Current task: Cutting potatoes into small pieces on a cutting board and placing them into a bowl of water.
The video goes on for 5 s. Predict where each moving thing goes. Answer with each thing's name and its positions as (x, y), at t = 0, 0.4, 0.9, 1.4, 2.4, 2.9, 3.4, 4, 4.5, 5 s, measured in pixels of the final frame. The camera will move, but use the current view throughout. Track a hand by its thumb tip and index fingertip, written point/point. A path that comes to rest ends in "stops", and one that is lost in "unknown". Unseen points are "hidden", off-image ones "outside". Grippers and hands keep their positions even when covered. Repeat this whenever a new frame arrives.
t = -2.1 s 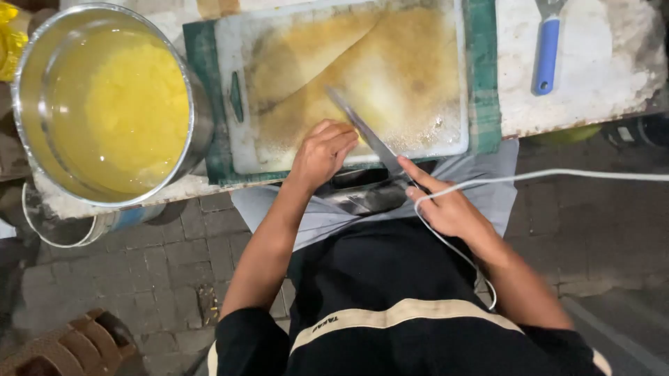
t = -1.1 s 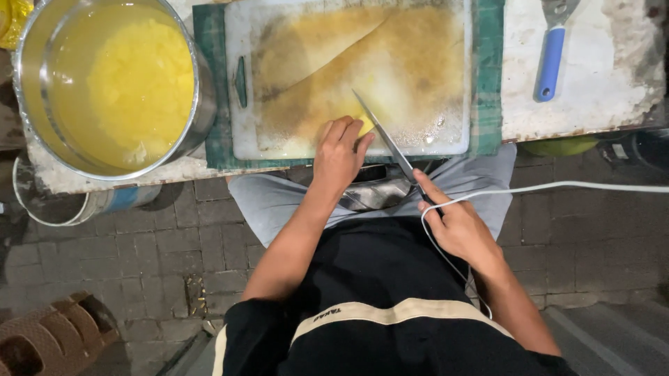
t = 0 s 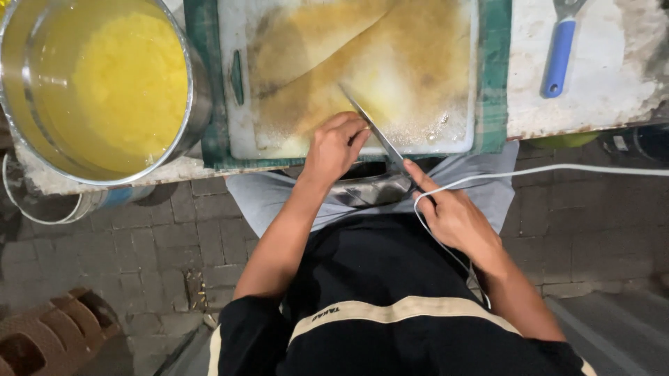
black-handled chef's knife: (389, 149) (393, 148) (384, 150) (387, 161) (388, 161) (358, 157) (267, 155) (431, 133) (435, 136) (463, 110)
small peeled potato piece: (364, 125) (362, 126) (366, 123) (365, 122) (364, 120) (334, 118) hidden hidden hidden hidden
left hand: (369, 132)/(370, 126) (360, 137)/(363, 128) (361, 135)/(364, 128) (360, 137)/(361, 135) (362, 134)/(372, 116) (337, 130)/(333, 107) (80, 82)/(67, 60) (166, 51)/(155, 50) (110, 72)/(111, 56) (125, 51)/(129, 51)
right hand: (421, 201)/(406, 164) (424, 205)/(412, 168) (417, 197)/(405, 165) (420, 213)/(407, 178) (408, 201)/(406, 167) (384, 199)/(377, 163) (320, 194)/(296, 155) (450, 188)/(457, 140) (452, 188)/(458, 137) (470, 159)/(487, 117)

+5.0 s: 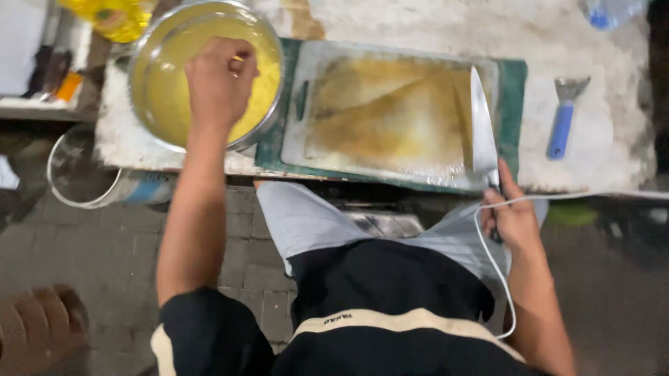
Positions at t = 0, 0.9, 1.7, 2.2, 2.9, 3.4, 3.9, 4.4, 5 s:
black-handled chef's knife: (485, 151) (438, 161) (461, 169) (457, 173) (443, 173) (439, 168) (434, 172) (450, 178) (420, 181)
small peeled potato piece: (236, 67) (421, 143) (422, 144) (423, 147) (419, 146) (417, 144) (420, 143) (420, 145) hidden
left hand: (250, 55)/(253, 56) (417, 149)/(422, 147) (419, 148)/(421, 141) (417, 156)/(420, 158) (419, 151)/(420, 147) (416, 149)/(417, 148) (413, 150)/(415, 149) (413, 151)/(417, 141) (407, 147)/(414, 148)
right hand: (489, 191)/(504, 161) (455, 215)/(452, 184) (471, 219)/(478, 190) (467, 222)/(471, 190) (461, 227)/(458, 195) (458, 217)/(450, 186) (457, 225)/(450, 194) (465, 222)/(464, 194) (436, 219)/(436, 187)

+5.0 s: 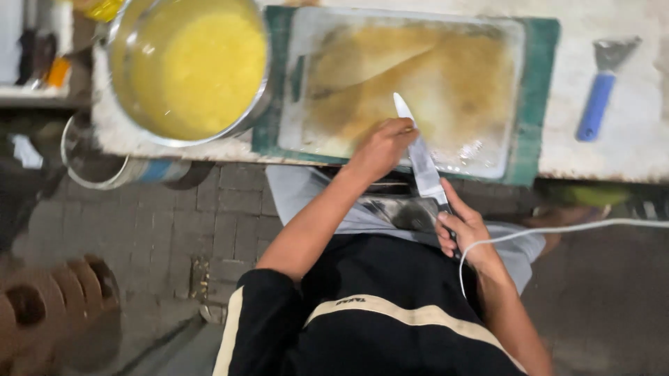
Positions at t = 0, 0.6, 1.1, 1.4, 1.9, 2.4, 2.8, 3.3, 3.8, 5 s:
black-handled chef's knife: (425, 172) (385, 141) (473, 159) (473, 164) (483, 152) (452, 147) (439, 155) (437, 155) (431, 146) (442, 152)
small peeled potato piece: hidden hidden hidden hidden (258, 29) (415, 135) (415, 131) (419, 127) (419, 125) (419, 130)
left hand: (411, 135)/(420, 134) (203, 38)/(192, 59) (253, 51)/(258, 48) (237, 46)/(242, 35) (259, 33)/(259, 18) (417, 140)/(410, 129) (414, 140)/(418, 138) (417, 135)/(419, 135) (417, 133)/(420, 133) (411, 133)/(414, 125)
right hand: (440, 215)/(442, 180) (409, 193)/(411, 145) (475, 214)/(497, 169) (477, 215)/(496, 172) (475, 199)/(502, 165) (464, 205)/(467, 171) (460, 213)/(455, 178) (460, 216)/(455, 181) (451, 202)/(442, 167) (460, 202)/(462, 173)

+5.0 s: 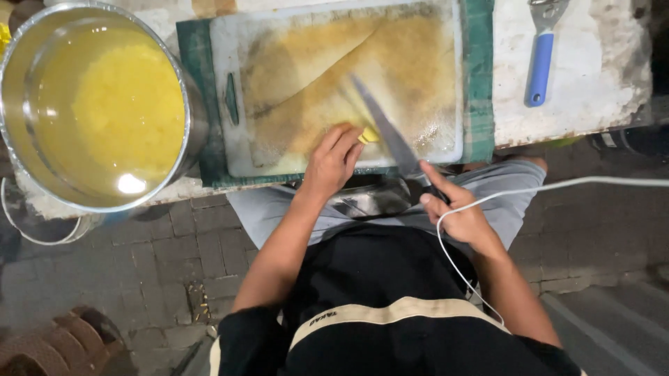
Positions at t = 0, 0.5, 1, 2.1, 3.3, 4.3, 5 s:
black-handled chef's knife: (398, 148) (399, 152) (386, 157) (378, 154) (375, 160) (380, 164) (314, 136)
small peeled potato piece: (368, 136) (360, 135) (358, 138) (358, 138) (359, 132) (358, 133) (281, 105)
left hand: (361, 140)/(362, 131) (365, 144)/(356, 129) (356, 147)/(353, 134) (360, 145)/(357, 141) (355, 147)/(355, 143) (356, 142)/(368, 130) (283, 117)/(285, 98)
right hand: (426, 197)/(422, 167) (427, 210)/(420, 177) (416, 213)/(404, 179) (412, 209)/(398, 173) (409, 211)/(391, 178) (406, 206)/(402, 173) (360, 184)/(346, 139)

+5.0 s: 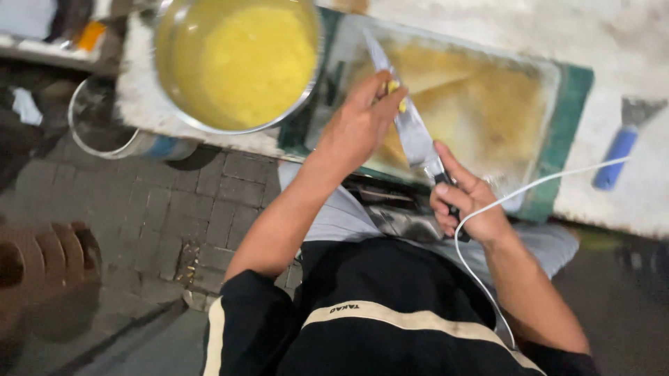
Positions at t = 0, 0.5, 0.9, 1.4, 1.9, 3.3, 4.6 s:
black-handled chef's knife: (413, 133) (291, 73) (465, 78) (564, 172) (534, 164) (498, 170) (489, 172)
left hand: (394, 106)/(404, 91) (256, 74)/(273, 33) (283, 75)/(284, 57) (303, 61)/(300, 55) (276, 31)/(259, 27) (257, 98)/(264, 56) (224, 73)/(245, 65)
right hand: (438, 188)/(438, 146) (329, 112)/(315, 61) (477, 138)/(499, 82) (550, 222)/(568, 208) (521, 220)/(539, 198) (497, 222)/(510, 194) (489, 220)/(503, 194)

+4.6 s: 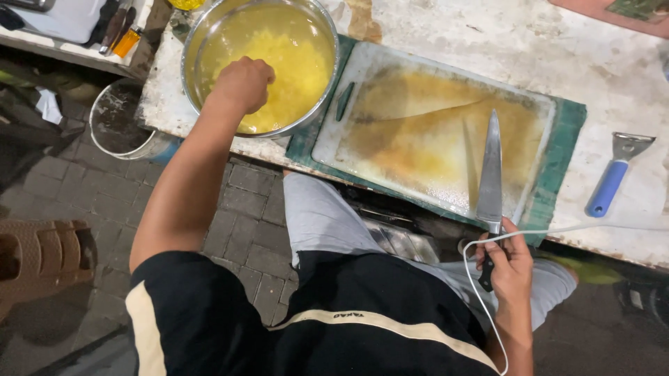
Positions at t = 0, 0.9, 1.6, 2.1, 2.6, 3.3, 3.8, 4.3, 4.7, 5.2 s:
black-handled chef's knife: (490, 196) (483, 193) (486, 191) (480, 201) (468, 195) (462, 195) (463, 192) (462, 195) (460, 188) (462, 193)
flat peeled potato chunk: hidden (447, 162) (446, 162) (447, 168) (454, 175) stops
left hand: (251, 84)/(270, 79) (438, 165)/(433, 164) (259, 75)/(281, 39) (431, 167)/(467, 163) (452, 184)/(454, 174) (455, 179)/(455, 173) (456, 179)/(459, 172) (452, 180)/(454, 174) stops
right hand: (489, 243)/(503, 219) (480, 238)/(492, 212) (485, 235)/(493, 209) (481, 246)/(491, 217) (474, 252)/(476, 218) (468, 254)/(469, 217) (470, 245)/(471, 207) (471, 254)/(472, 215) (471, 242)/(470, 204) (472, 250)/(472, 212)

